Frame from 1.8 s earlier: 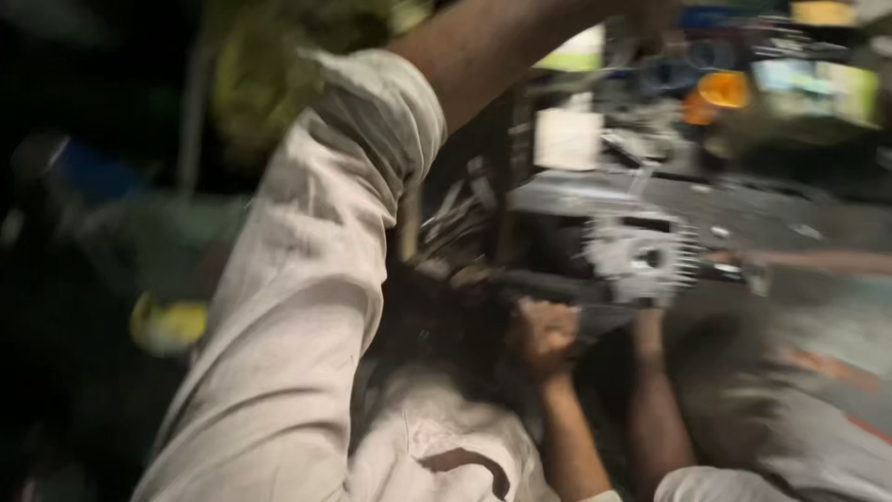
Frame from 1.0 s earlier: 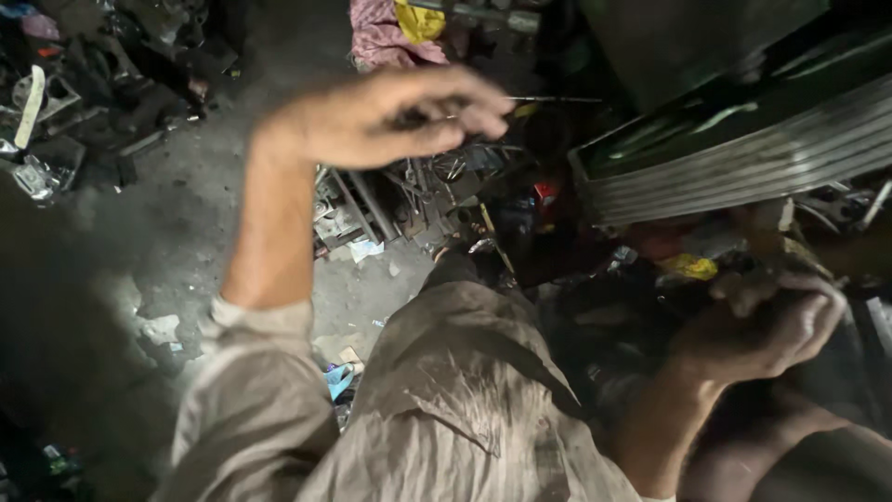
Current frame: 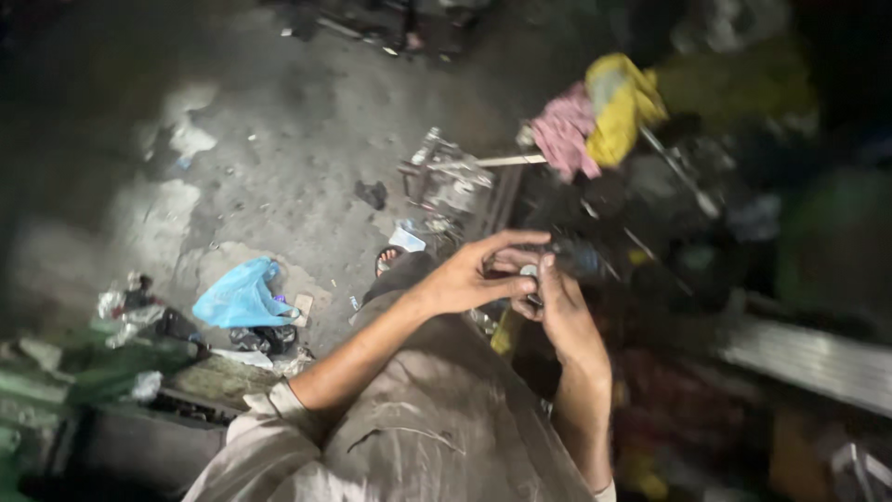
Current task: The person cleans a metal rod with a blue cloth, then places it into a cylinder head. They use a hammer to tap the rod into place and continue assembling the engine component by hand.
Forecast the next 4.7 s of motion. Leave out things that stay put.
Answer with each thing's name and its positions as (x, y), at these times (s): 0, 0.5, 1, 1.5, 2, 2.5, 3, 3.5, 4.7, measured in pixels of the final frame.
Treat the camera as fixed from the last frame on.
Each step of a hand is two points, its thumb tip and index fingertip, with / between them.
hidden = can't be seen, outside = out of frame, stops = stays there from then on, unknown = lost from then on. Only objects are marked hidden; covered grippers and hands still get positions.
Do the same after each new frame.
steel engine valve: (530, 273) (261, 189) (36, 119) outside outside outside outside hidden hidden
small metal valve guide sleeve: (409, 211) (183, 112) outside outside outside outside outside hidden hidden
left hand: (530, 287)/(548, 234) (134, 165)/(120, 154) (30, 157)/(18, 162) outside outside outside outside outside outside
right hand: (551, 255)/(508, 258) (167, 82)/(162, 85) outside outside outside outside outside outside outside

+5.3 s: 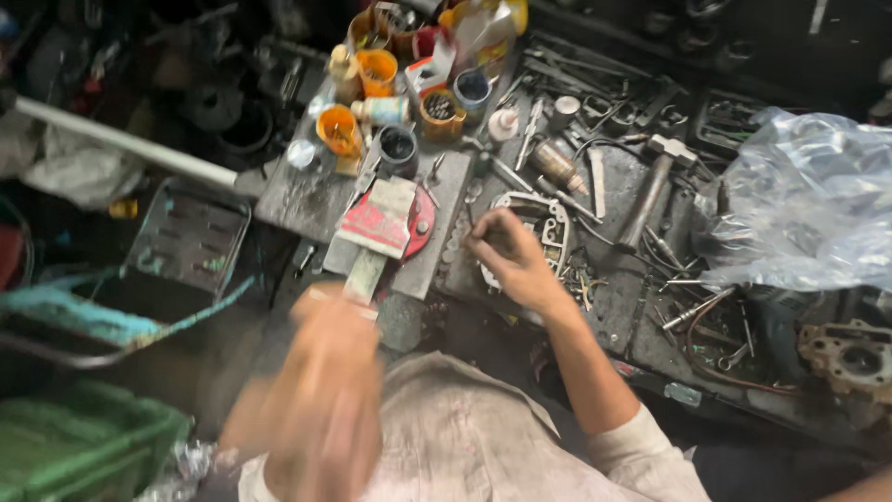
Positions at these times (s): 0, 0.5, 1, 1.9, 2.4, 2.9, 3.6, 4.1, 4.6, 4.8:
steel engine valve: hidden (472, 280) (482, 295) (460, 192) (451, 154) hidden hidden hidden (454, 149) (454, 149)
small metal valve guide sleeve: hidden (422, 257) (452, 281) (383, 290) (337, 297) hidden hidden hidden (304, 283) (377, 262)
left hand: (313, 367)/(321, 354) (423, 259)/(426, 249) (461, 289)/(466, 279) (196, 479)/(201, 419) (350, 303)/(352, 289) (318, 281)/(316, 277) (316, 279)/(313, 279) (305, 282)/(305, 272) (308, 270)/(296, 261) (431, 255)/(435, 244)
right hand: (467, 240)/(472, 230) (518, 301)/(504, 312) (507, 306)/(503, 322) (464, 209)/(445, 196) (446, 157)/(445, 149) (430, 161)/(432, 149) (425, 165)/(431, 151) (421, 148)/(421, 137) (427, 138)/(425, 110) (497, 104)/(500, 101)

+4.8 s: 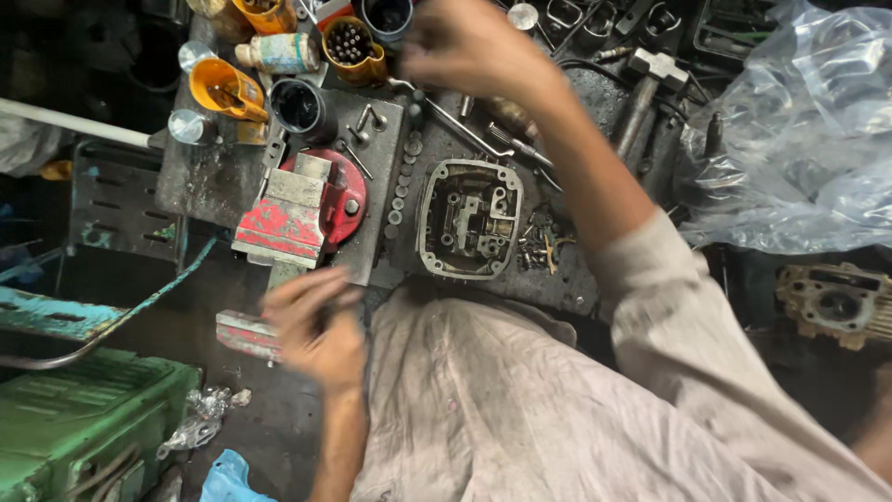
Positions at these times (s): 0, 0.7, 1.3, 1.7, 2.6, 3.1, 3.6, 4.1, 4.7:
small metal valve guide sleeve: (280, 302) (505, 193) hidden hidden (505, 183) (505, 196) (497, 197) stops
left hand: (343, 288)/(341, 281) (499, 201)/(510, 184) (472, 195)/(473, 175) (472, 183)/(475, 164) (498, 202)/(506, 180) (502, 205)/(501, 183) (493, 201)/(495, 185) (490, 202)/(489, 189) (490, 202)/(489, 193)
right hand: (407, 67)/(413, 58) (631, 241)/(628, 240) (548, 203)/(547, 191) (552, 206)/(552, 198) (554, 187)/(564, 170) (510, 207)/(510, 198) (504, 203)/(503, 187) (502, 206)/(504, 195) (505, 201)/(505, 186)

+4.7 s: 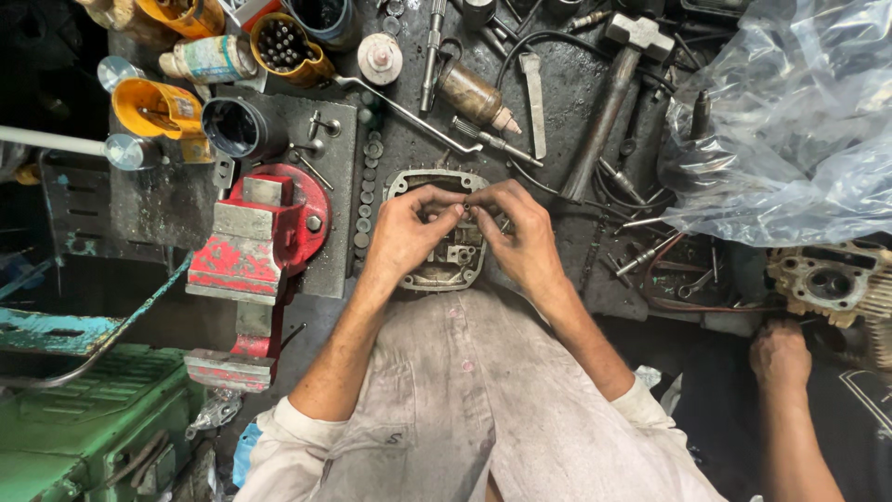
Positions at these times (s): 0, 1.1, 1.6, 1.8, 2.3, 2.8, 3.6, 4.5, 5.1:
left hand: (460, 210)/(461, 198) (458, 211)/(458, 200) (454, 215)/(451, 205) (450, 217)/(449, 205) (451, 220)/(446, 205) (444, 213)/(442, 201) (444, 224)/(441, 209) (443, 220)/(442, 210) (450, 220)/(444, 209)
right hand: (475, 212)/(473, 197) (470, 210)/(470, 197) (468, 212)/(466, 200) (466, 215)/(464, 203) (465, 218)/(465, 212) (464, 225)/(465, 216) (457, 225)/(461, 217) (459, 219)/(463, 217) (462, 220)/(465, 217)

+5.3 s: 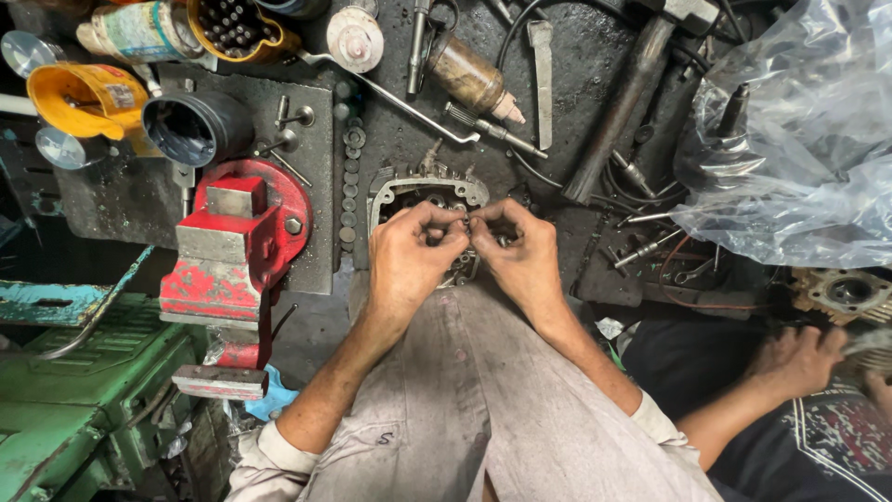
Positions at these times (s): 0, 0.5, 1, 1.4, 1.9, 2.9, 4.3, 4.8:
small metal valve guide sleeve: (467, 223) (469, 226) (473, 224) (474, 226) (475, 226) (480, 223) (485, 212) (487, 214)
left hand: (462, 227)/(455, 214) (461, 227)/(459, 211) (467, 229)/(458, 214) (468, 234)/(460, 213) (468, 230)/(465, 206) (473, 228)/(466, 202) (478, 220)/(470, 199) (483, 219)/(472, 199)
right hand: (473, 223)/(476, 217) (474, 225)/(478, 217) (480, 227)/(479, 216) (482, 225)/(483, 213) (484, 225)/(484, 214) (485, 221)/(489, 213) (492, 223)/(494, 210) (495, 231)/(505, 219)

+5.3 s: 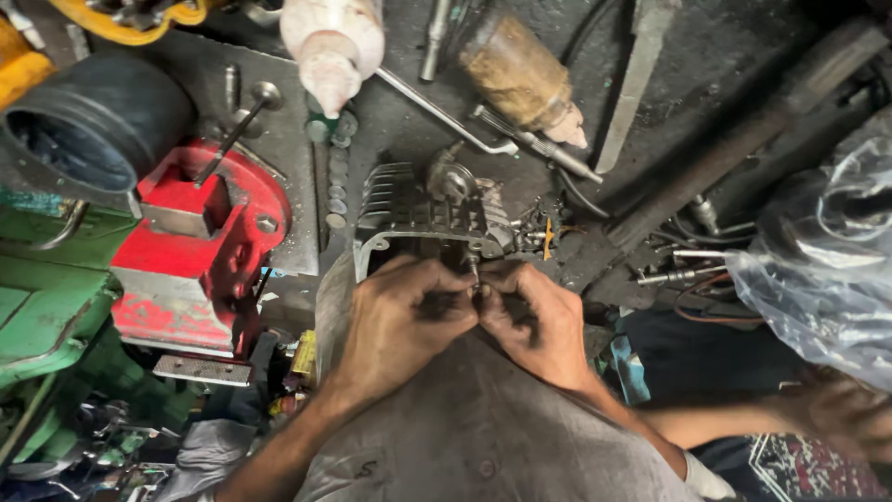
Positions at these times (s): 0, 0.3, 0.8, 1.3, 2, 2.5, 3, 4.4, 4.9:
small metal valve guide sleeve: (475, 279) (477, 280) (479, 279) (486, 278) (489, 266) (488, 270) (486, 265) (487, 265) hidden
left hand: (468, 305)/(461, 277) (471, 308)/(462, 280) (470, 310)/(461, 287) (476, 309)/(465, 285) (483, 305)/(472, 278) (480, 305)/(469, 280) (476, 303)/(467, 274) (478, 287)/(471, 263) (352, 309)/(344, 306)
right hand: (483, 295)/(490, 284) (484, 298)/(494, 289) (488, 296)/(489, 280) (494, 292)/(495, 282) (499, 287)/(502, 278) (500, 299)/(501, 281) (496, 285)/(500, 279) (502, 278)/(506, 269) (654, 283)/(694, 253)

